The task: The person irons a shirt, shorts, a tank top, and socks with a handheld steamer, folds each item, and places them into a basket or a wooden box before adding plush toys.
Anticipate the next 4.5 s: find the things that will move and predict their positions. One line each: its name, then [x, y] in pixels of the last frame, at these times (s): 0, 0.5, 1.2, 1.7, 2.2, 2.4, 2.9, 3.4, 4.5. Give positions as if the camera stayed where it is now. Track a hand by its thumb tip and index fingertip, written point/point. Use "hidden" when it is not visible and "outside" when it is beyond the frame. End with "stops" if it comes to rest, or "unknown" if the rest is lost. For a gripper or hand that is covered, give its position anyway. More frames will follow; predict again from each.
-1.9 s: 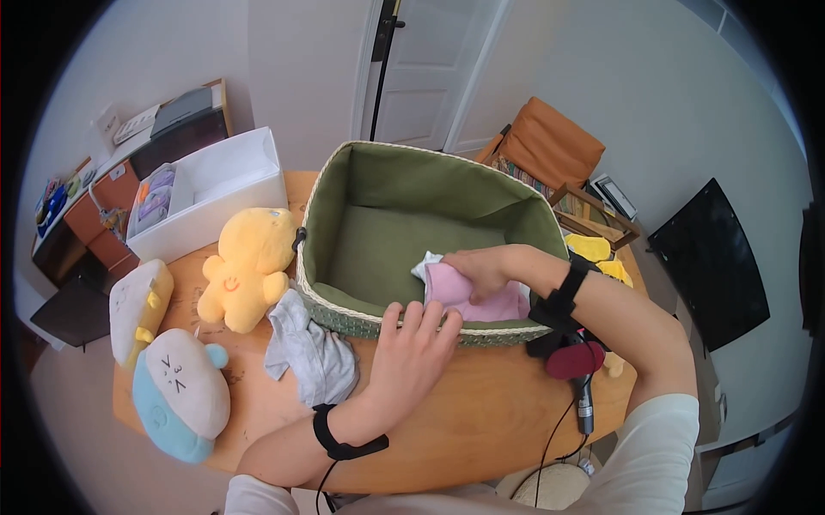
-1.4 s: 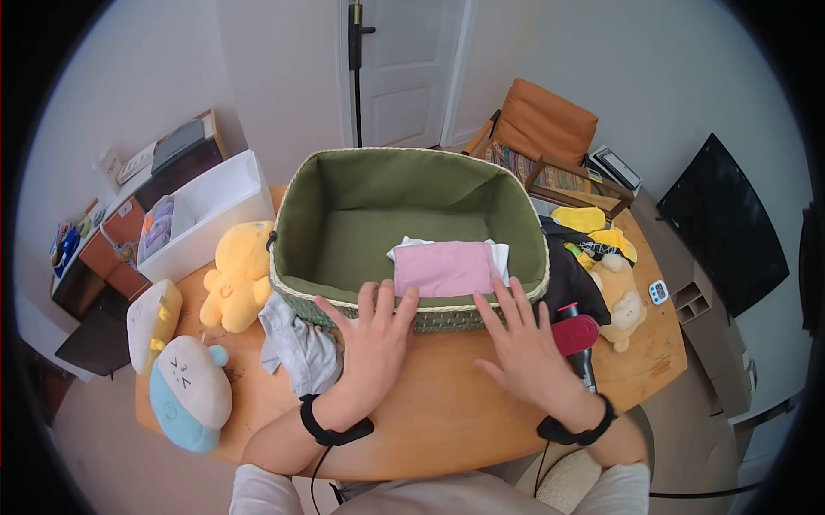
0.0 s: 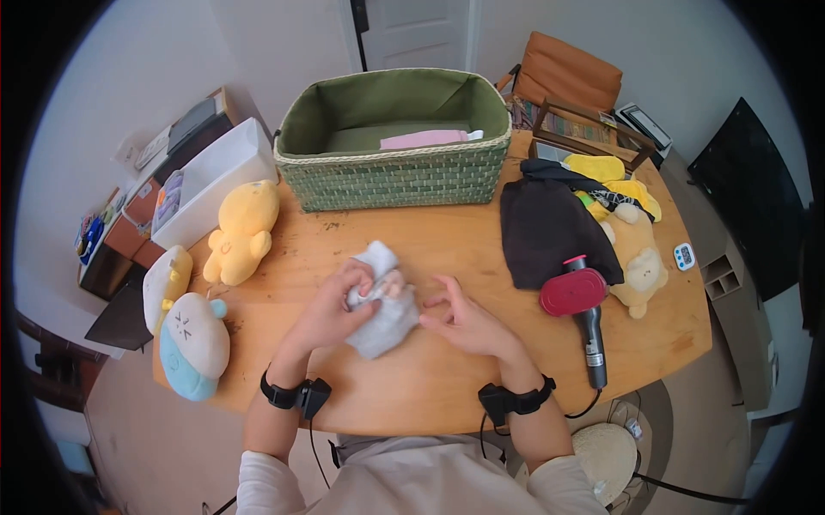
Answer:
grey burger-print tank top: [382, 304] [402, 313] [389, 279] [397, 278] [399, 284] [400, 281] [416, 274] [405, 273] [401, 324]
left hand: [374, 310]/[359, 298] [366, 296]/[351, 286] [311, 275]/[305, 264] [351, 299]/[346, 268] [364, 308]/[359, 291] [358, 307]/[354, 286] [368, 320]/[369, 299] [379, 340]/[377, 326] [368, 380]/[372, 373]
right hand: [425, 320]/[433, 280] [454, 286]/[452, 272] [473, 275]/[475, 260] [447, 294]/[457, 270] [441, 317]/[440, 299] [458, 282]/[459, 277] [434, 325]/[431, 294] [459, 282]/[457, 271] [450, 360]/[449, 358]

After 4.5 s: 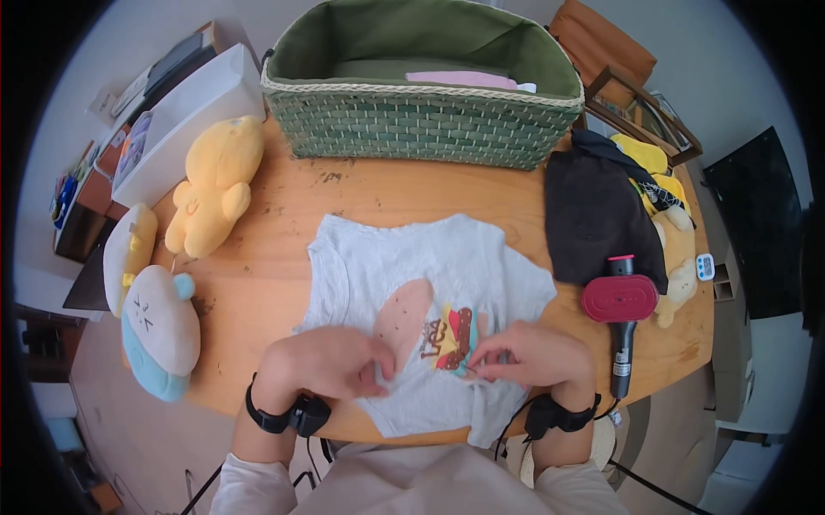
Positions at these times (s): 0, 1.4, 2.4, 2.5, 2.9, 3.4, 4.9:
grey burger-print tank top: [425, 322] [451, 271] [436, 318] [437, 322] [438, 326] [439, 327] [428, 311]
grey and red handheld steamer: [621, 312] [621, 312] [621, 312] [621, 312] [621, 312] [623, 305] [402, 382]
left hand: [380, 392]/[383, 380] [333, 244]/[322, 213] [368, 351]/[361, 352] [375, 338]/[372, 337] [377, 325]/[374, 323] [376, 325]/[372, 323] [357, 291]/[338, 303]
right hand: [483, 370]/[480, 364] [526, 262]/[541, 232] [475, 366]/[482, 367] [477, 358]/[483, 355] [613, 333]/[625, 328] [610, 343]/[627, 335] [466, 413]/[462, 388]

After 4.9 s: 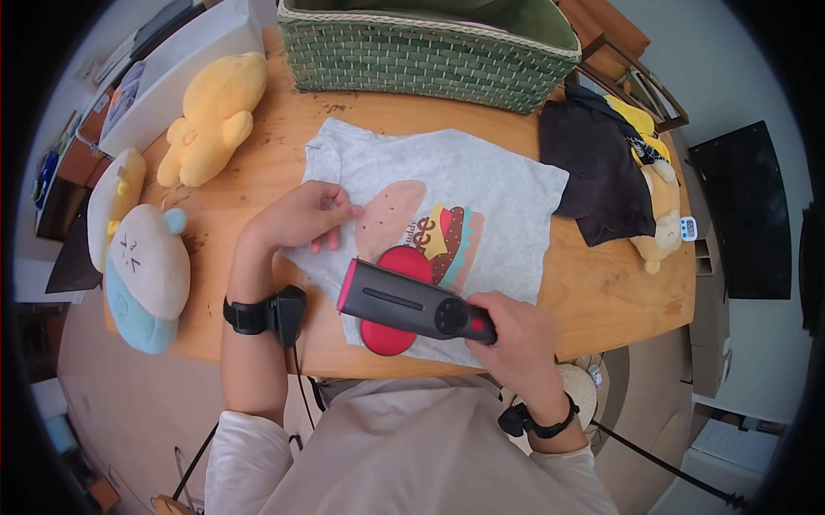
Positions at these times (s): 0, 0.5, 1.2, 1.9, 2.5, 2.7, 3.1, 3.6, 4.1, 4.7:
grey burger-print tank top: [432, 232] [431, 236] [434, 241] [436, 241] [420, 258] [418, 256] [415, 260] [425, 267] [437, 275] [442, 280]
grey and red handheld steamer: [406, 304] [403, 311] [473, 346] [538, 350] [481, 294] [420, 268] [462, 268] [544, 287] [552, 286] [554, 283]
left hand: [360, 210]/[341, 224] [358, 211]/[342, 223] [360, 210]/[342, 224] [367, 243]/[348, 236] [403, 361]/[372, 363] [404, 361]/[368, 370] [406, 362]/[369, 372] [404, 362]/[368, 373] [400, 360]/[374, 377] [405, 364]/[376, 380]
right hand: [473, 335]/[471, 303] [468, 347]/[466, 318] [528, 372]/[530, 346] [575, 382]/[582, 363] [539, 330]/[543, 303] [487, 303]/[491, 278] [518, 304]/[522, 285] [573, 329]/[582, 311] [568, 330]/[577, 315] [570, 330]/[578, 320]

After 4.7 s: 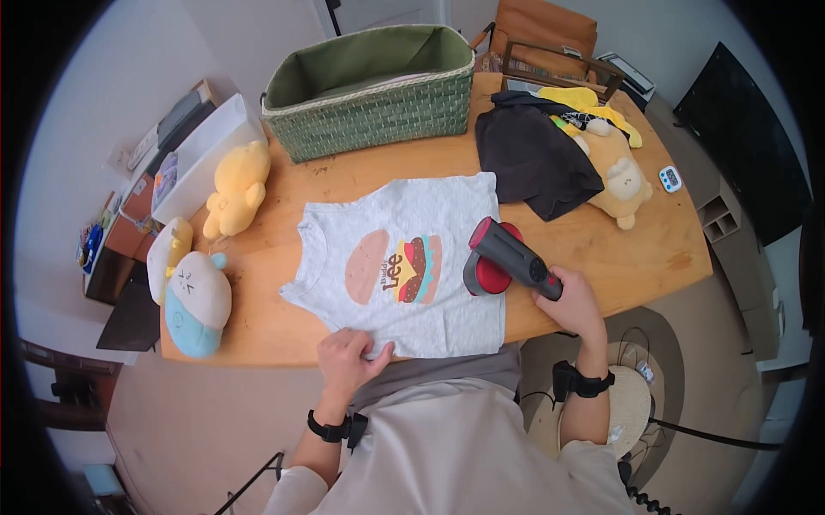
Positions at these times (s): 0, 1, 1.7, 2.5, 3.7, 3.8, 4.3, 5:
grey burger-print tank top: [400, 268] [394, 265] [374, 264] [363, 265] [394, 267] [392, 268] [393, 273] [399, 276]
grey and red handheld steamer: [508, 256] [387, 237] [400, 249] [315, 240] [379, 229] stops
left hand: [388, 343]/[363, 355] [324, 228]/[324, 206] [312, 224]/[318, 216] [276, 214]/[288, 204] [308, 222]/[312, 217] stops
right hand: [536, 295]/[546, 287] [433, 256]/[440, 242] [430, 270]/[440, 250] [347, 261]/[359, 248] [416, 257]/[418, 242] stops

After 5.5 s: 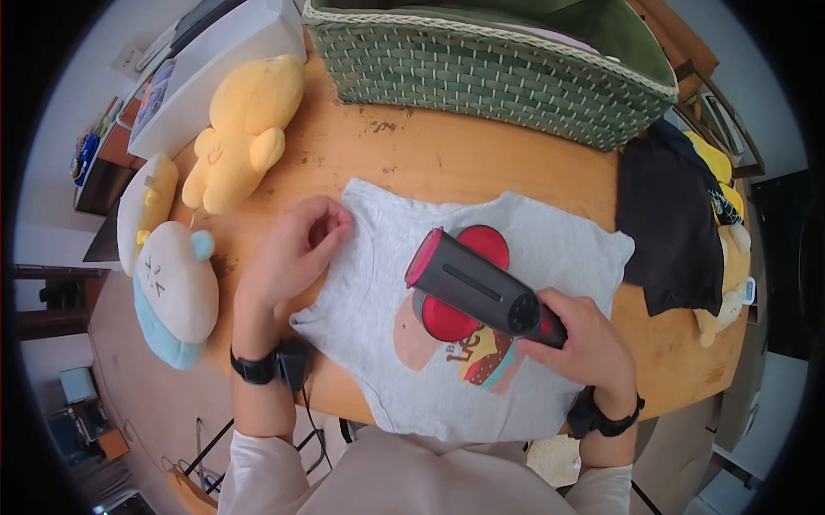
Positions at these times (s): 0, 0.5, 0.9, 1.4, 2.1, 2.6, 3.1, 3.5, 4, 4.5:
grey and red handheld steamer: [476, 285] [462, 241] [395, 221] [373, 186] [608, 231] [605, 230] [585, 238] [600, 235] [604, 232] [607, 232]
left hand: [346, 232]/[346, 229] [329, 274]/[317, 265] [279, 276]/[268, 274] [279, 282]/[266, 293] [321, 238]/[299, 268] [332, 216]/[339, 178] [335, 230]/[329, 225] [323, 272]/[323, 266] [331, 322]/[309, 295] [373, 312]/[389, 278]
right hand: [521, 347]/[531, 314] [495, 311]/[510, 279] [425, 290]/[438, 261] [400, 267]/[414, 234] [613, 306]/[603, 284] [610, 294]/[597, 283] [594, 308]/[587, 287] [598, 304]/[595, 283] [605, 302]/[599, 278] [606, 302]/[602, 276]

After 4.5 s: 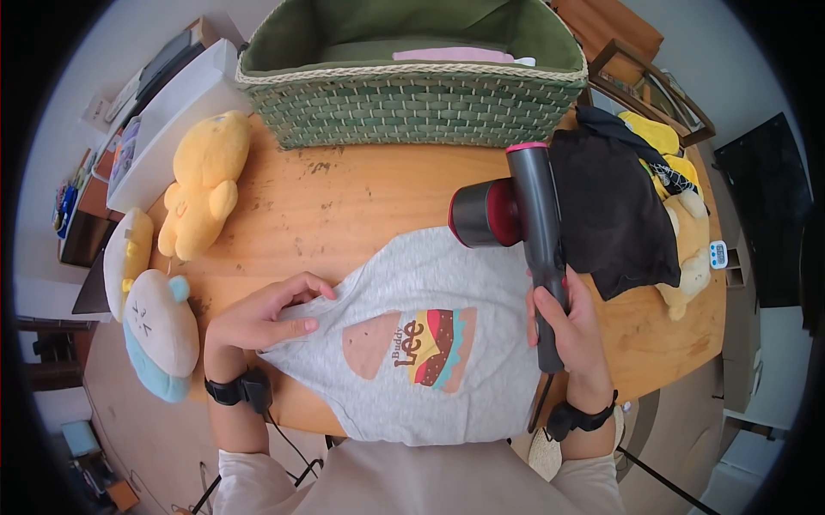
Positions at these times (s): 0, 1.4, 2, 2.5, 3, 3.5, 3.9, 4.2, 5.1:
grey and red handheld steamer: [523, 227] [528, 224] [523, 229] [524, 229] [455, 265] [443, 261] [435, 257] [395, 256] [541, 259]
left hand: [318, 328]/[331, 299] [308, 319]/[329, 298] [363, 335]/[378, 306] [332, 302]/[332, 266] [325, 341]/[329, 313] [313, 337]/[318, 306] [313, 354]/[318, 312] [303, 337]/[309, 310] [280, 292]/[289, 277]
right hand: [532, 293]/[528, 269] [533, 297]/[529, 264] [529, 303]/[528, 272] [527, 301]/[530, 272] [485, 335]/[492, 305] [471, 335]/[477, 308] [463, 331]/[470, 302] [433, 322]/[439, 291] [562, 319]/[564, 302]

